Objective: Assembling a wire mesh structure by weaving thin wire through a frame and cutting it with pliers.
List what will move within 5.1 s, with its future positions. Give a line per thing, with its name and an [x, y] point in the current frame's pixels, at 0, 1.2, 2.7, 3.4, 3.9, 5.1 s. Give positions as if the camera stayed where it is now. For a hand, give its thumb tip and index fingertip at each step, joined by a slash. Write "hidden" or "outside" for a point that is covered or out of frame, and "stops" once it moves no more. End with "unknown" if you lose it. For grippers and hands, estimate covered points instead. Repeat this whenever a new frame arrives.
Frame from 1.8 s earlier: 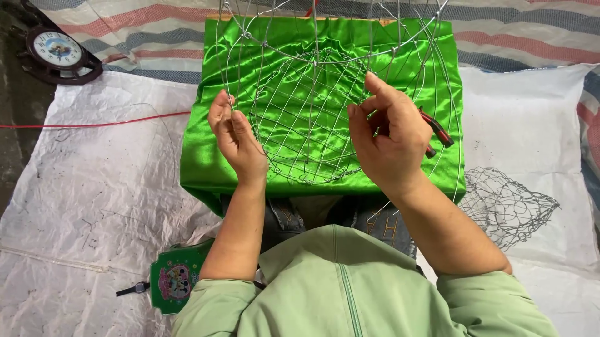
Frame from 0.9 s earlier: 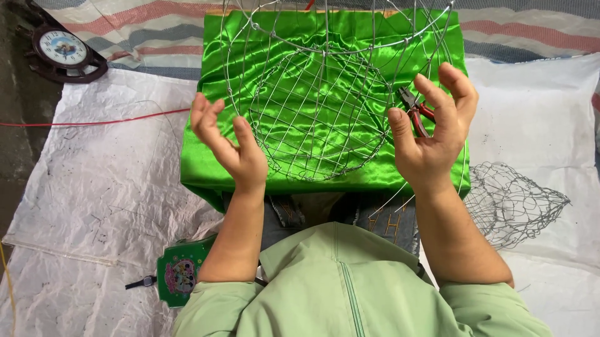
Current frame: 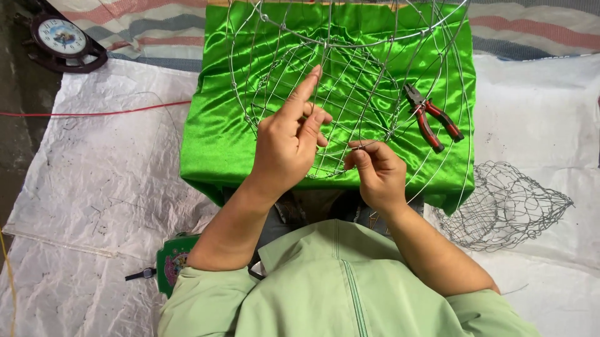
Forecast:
round wire basket frame: [328, 82] [304, 75] [314, 78] [294, 81] [299, 82] [301, 79]
left hand: [324, 114]/[317, 70] [287, 130]/[276, 97] [318, 106]/[326, 108] [308, 114]/[312, 106] [275, 81]/[264, 70] [253, 117]/[248, 106]
right hand: [356, 154]/[354, 152] [321, 159]/[325, 127] [313, 143]/[318, 165] [325, 18]/[331, 26] [333, 26]/[328, 17] [307, 138]/[313, 138]

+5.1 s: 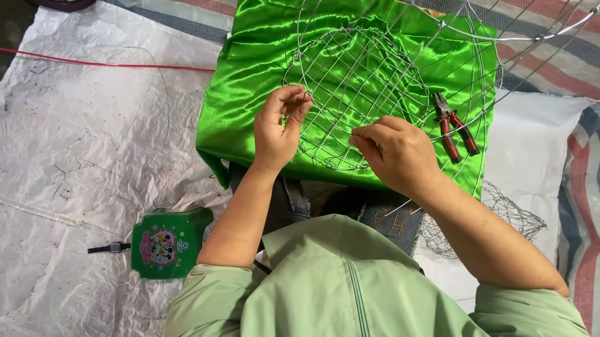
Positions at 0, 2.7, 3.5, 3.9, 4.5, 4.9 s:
round wire basket frame: [366, 75] [396, 80] [379, 92] [377, 90] [371, 82] [371, 82]
thin wire strand: [486, 117] [486, 117] [486, 117] [486, 117] [486, 117] [488, 149]
right hand: [357, 137]/[362, 138] [511, 54]/outside [504, 102]/[478, 71] [515, 108]/[487, 71] [520, 155]/[525, 157] [458, 207]/[473, 199]

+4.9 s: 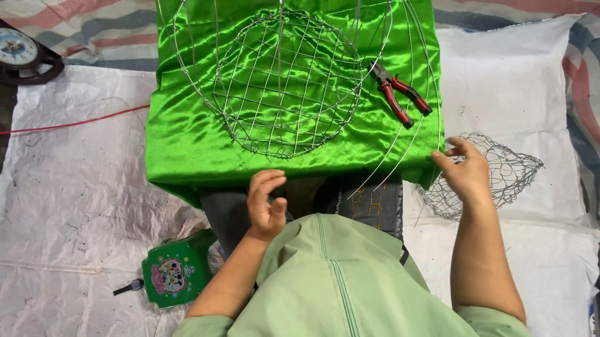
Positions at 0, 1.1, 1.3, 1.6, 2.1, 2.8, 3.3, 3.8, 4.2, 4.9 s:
round wire basket frame: [284, 66] [288, 70] [288, 71] [291, 69] [288, 79] [288, 79] [288, 79] [288, 79] [284, 81] [288, 70]
thin wire strand: [438, 89] [532, 157] [536, 131] [547, 128] [524, 162] [393, 185] [378, 185] [356, 220] [373, 206] [358, 203]
right hand: [438, 155]/[452, 142] [476, 177]/[478, 173] [463, 173]/[466, 171] [455, 175]/[459, 173] [431, 166]/[439, 163] [402, 203]/[396, 202] [339, 189]/[338, 191] [331, 176]/[325, 176] [333, 163]/[329, 158] [323, 158]/[319, 153]

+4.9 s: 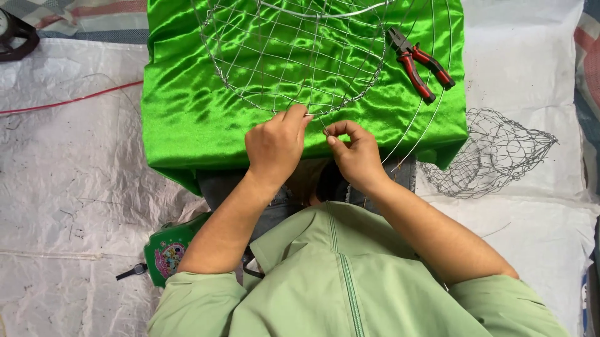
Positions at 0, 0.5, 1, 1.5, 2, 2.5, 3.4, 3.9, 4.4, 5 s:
round wire basket frame: [298, 39] [299, 37] [303, 42] [307, 44] [307, 45] [308, 40] [299, 52] [301, 54] [306, 57] [298, 64]
thin wire strand: [375, 192] [373, 188] [368, 194] [369, 196] [372, 190] [373, 179] [375, 190] [346, 188] [342, 197] [349, 194]
left hand: [311, 116]/[301, 115] [309, 121]/[311, 107] [306, 128]/[315, 112] [311, 126]/[314, 114] [310, 125]/[316, 113] [313, 126]/[322, 116] [312, 133]/[318, 121] [319, 134]/[311, 131] [318, 136]/[312, 133] [325, 164]/[323, 165]
right hand: [332, 138]/[328, 132] [321, 133]/[318, 128] [318, 134]/[317, 131] [319, 127]/[317, 129] [317, 125]/[316, 130] [320, 129]/[322, 136] [321, 126]/[318, 137] [328, 139]/[322, 144] [326, 140]/[321, 145] [318, 149]/[309, 147]

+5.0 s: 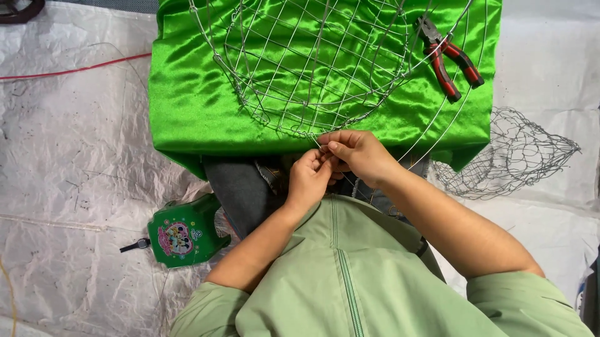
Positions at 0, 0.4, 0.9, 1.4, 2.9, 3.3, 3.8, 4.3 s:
thin wire strand: [361, 192] [362, 192] [373, 204] [376, 213] [369, 210] [374, 211] [374, 208] [369, 209]
left hand: [337, 160]/[335, 161] [347, 163]/[352, 159] [346, 156]/[353, 152] [345, 150]/[353, 150] [342, 154]/[350, 153] [351, 160]/[358, 160] stops
right hand: [331, 144]/[322, 141] [337, 136]/[332, 131] [336, 133]/[332, 134] [337, 130]/[332, 128] [347, 125]/[346, 116] [352, 125]/[353, 144] [349, 125]/[348, 140] [353, 122]/[359, 134]

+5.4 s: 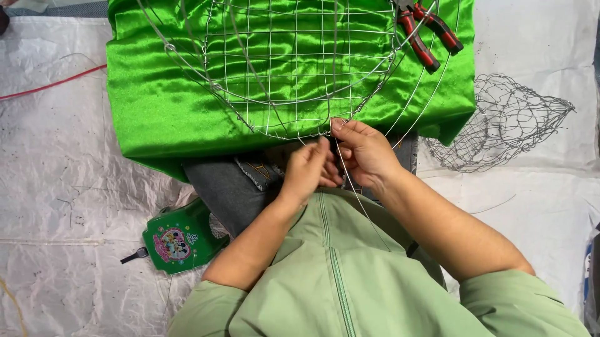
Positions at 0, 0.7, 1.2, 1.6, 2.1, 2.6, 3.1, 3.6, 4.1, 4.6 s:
red-handled pliers: [424, 28] [424, 28] [424, 28] [424, 28] [424, 28] [424, 28] [406, 11] [410, 143] [363, 130] [366, 129]
thin wire strand: [356, 197] [358, 192] [356, 196] [358, 198] [356, 198] [370, 193] [367, 187] [365, 188] [364, 191] [362, 193]
left hand: [324, 141]/[332, 156] [323, 131]/[332, 140] [322, 133]/[330, 145] [323, 132]/[330, 146] [324, 133]/[329, 145] [321, 133]/[333, 138] [321, 132]/[333, 136] [322, 133]/[333, 137] [318, 133]/[330, 136] [316, 132]/[329, 134]
right hand: [332, 123]/[337, 126] [338, 128]/[338, 133] [333, 129]/[335, 132] [335, 129]/[336, 129] [336, 129]/[335, 127] [433, 64]/[439, 39] [424, 27]/outside [433, 162]/[427, 163] [387, 146]/[373, 116] [384, 147]/[384, 130]

